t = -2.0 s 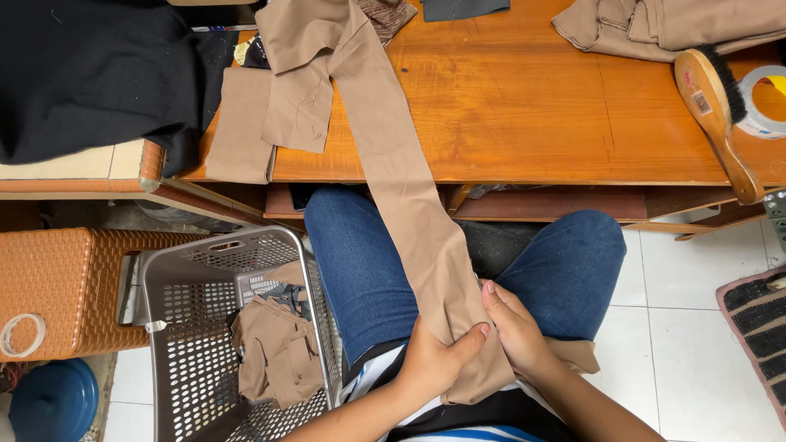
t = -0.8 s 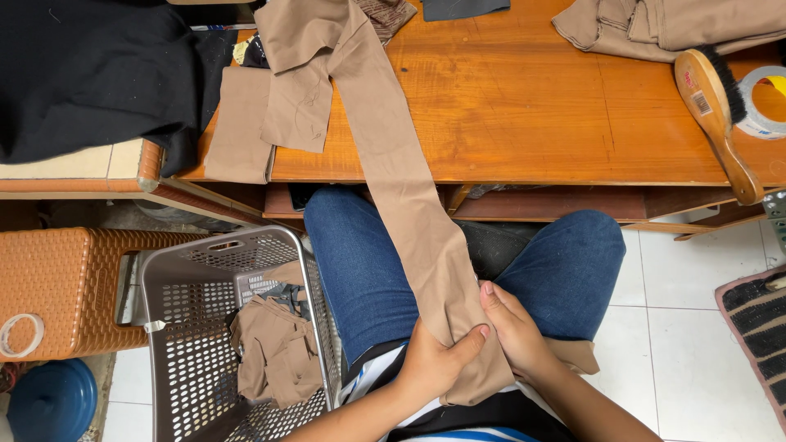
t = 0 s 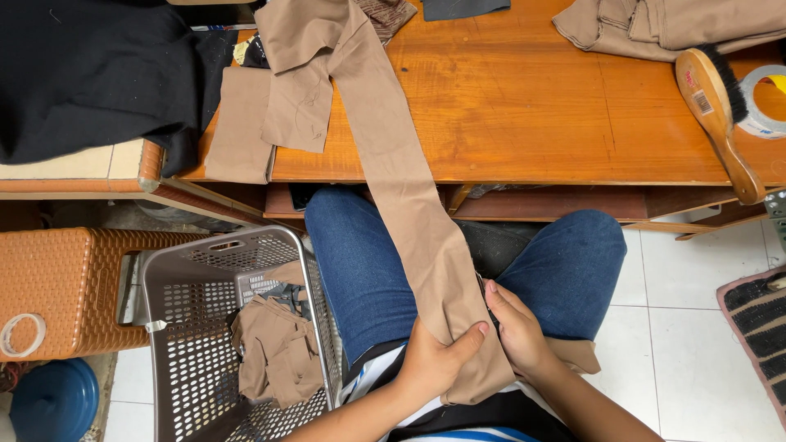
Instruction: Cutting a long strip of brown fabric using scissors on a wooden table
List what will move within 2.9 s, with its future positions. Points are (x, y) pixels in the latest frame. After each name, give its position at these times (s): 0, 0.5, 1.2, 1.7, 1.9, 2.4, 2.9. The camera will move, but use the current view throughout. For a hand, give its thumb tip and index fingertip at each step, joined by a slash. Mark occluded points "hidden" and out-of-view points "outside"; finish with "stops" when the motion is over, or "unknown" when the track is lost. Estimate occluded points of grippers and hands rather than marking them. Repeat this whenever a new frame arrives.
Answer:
left hand: (482, 323)/(480, 294) (486, 329)/(483, 294) (491, 335)/(488, 303) (491, 337)/(489, 302) (492, 337)/(488, 303) (491, 336)/(487, 301) (493, 338)/(490, 307)

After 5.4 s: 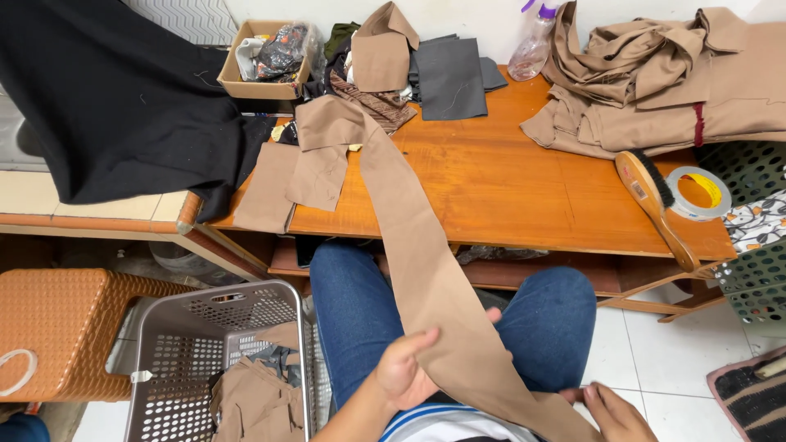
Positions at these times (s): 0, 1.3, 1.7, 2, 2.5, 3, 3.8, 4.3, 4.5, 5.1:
long brown fabric strip: (420, 260) (389, 260) (377, 257) (378, 254) (378, 255) (384, 256) (387, 257) stops
small black scissors: hidden (480, 301) (481, 375) (483, 389) (475, 379) hidden hidden hidden hidden hidden
left hand: (438, 332)/(484, 318) (463, 369)/(453, 333) (452, 355)/(442, 333) (455, 351)/(455, 337) (449, 348)/(434, 339) (452, 349)/(436, 346) (453, 351)/(435, 352) (454, 350)/(439, 346) stops
right hand: (582, 378)/(556, 387) (484, 305)/(477, 325) (488, 353)/(458, 351) (480, 366)/(468, 358) (474, 364)/(459, 356) (470, 357)/(452, 367) (472, 356)/(455, 366) (474, 359)/(457, 360) (473, 357)/(456, 365) (473, 356)/(457, 370)

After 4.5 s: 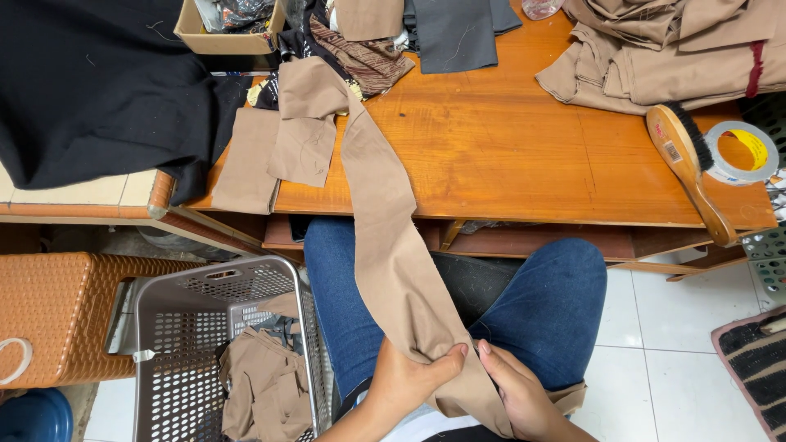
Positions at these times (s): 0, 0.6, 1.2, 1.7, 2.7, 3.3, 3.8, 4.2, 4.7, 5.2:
left hand: (463, 347)/(447, 342) (463, 347)/(448, 342) (463, 343)/(446, 339) (463, 343)/(447, 339) (462, 343)/(449, 337) (459, 339)/(448, 322) (461, 340)/(462, 325) stops
right hand: (482, 345)/(463, 353) (482, 344)/(465, 358) (483, 345)/(462, 348) (484, 344)/(460, 346) (482, 344)/(461, 342) (487, 342)/(464, 336) (484, 341)/(459, 333) (484, 341)/(461, 331) (483, 338)/(455, 334) (484, 336)/(452, 333)

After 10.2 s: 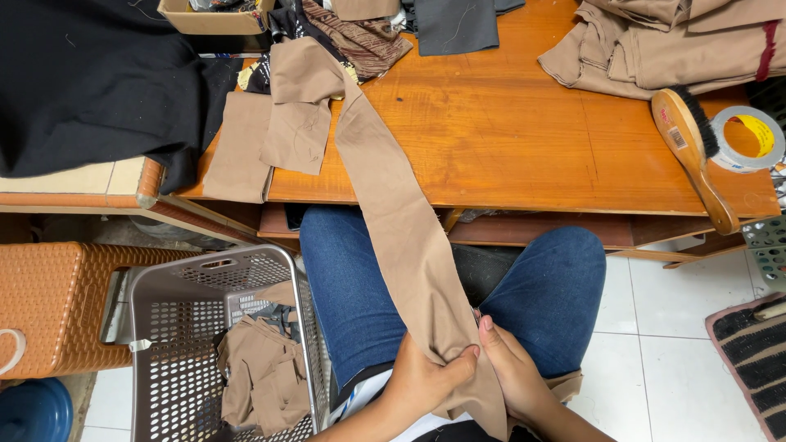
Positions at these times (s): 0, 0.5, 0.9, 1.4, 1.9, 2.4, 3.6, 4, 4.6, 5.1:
long brown fabric strip: (408, 236) (409, 236) (410, 238) (410, 237) (410, 238) (408, 238) (393, 239) (379, 239) stops
small black scissors: hidden hidden hidden hidden hidden (488, 339) (504, 342) (481, 341) hidden hidden
left hand: (474, 348)/(476, 318) (476, 349)/(479, 320) (476, 350)/(478, 315) (476, 350)/(478, 317) (477, 352)/(477, 315) (472, 342)/(469, 306) (463, 341)/(453, 332) (458, 332)/(457, 315) (461, 331)/(449, 318) (460, 330)/(447, 319)
right hand: (485, 318)/(454, 313) (488, 319)/(459, 313) (485, 315)/(452, 311) (485, 315)/(450, 315) (484, 316)/(456, 312) (496, 314)/(459, 322) (507, 310)/(474, 324) (484, 328)/(462, 328) (482, 328)/(467, 346) (481, 328)/(470, 348)

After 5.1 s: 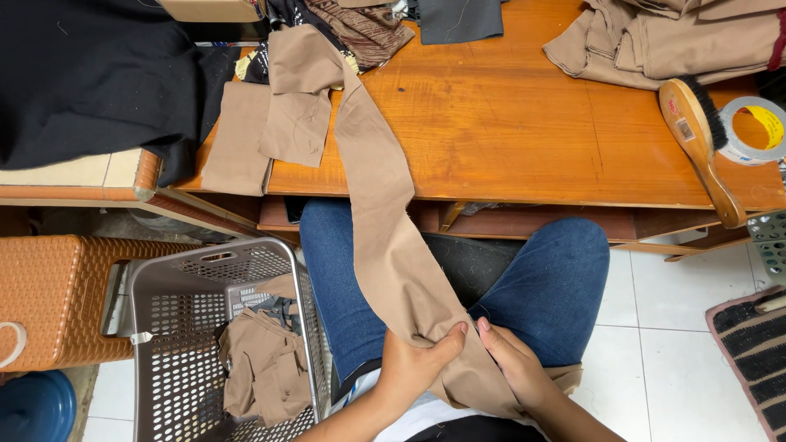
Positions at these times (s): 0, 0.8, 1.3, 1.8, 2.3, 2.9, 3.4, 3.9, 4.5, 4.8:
long brown fabric strip: (386, 233) (387, 233) (387, 233) (391, 233) (392, 233) (397, 233) stops
left hand: (462, 324)/(449, 314) (461, 325)/(449, 311) (461, 325)/(450, 313) (464, 326)/(454, 314) (463, 327)/(448, 308) (466, 331)/(456, 319) (472, 335)/(467, 292) (470, 335)/(471, 302) stops
right hand: (482, 323)/(471, 343) (482, 323)/(464, 333) (479, 320)/(485, 351) (481, 320)/(466, 340) (478, 317)/(469, 347) (482, 315)/(464, 341) (483, 310)/(452, 329) (481, 311)/(448, 324) (481, 311)/(453, 333) (481, 311)/(452, 332)

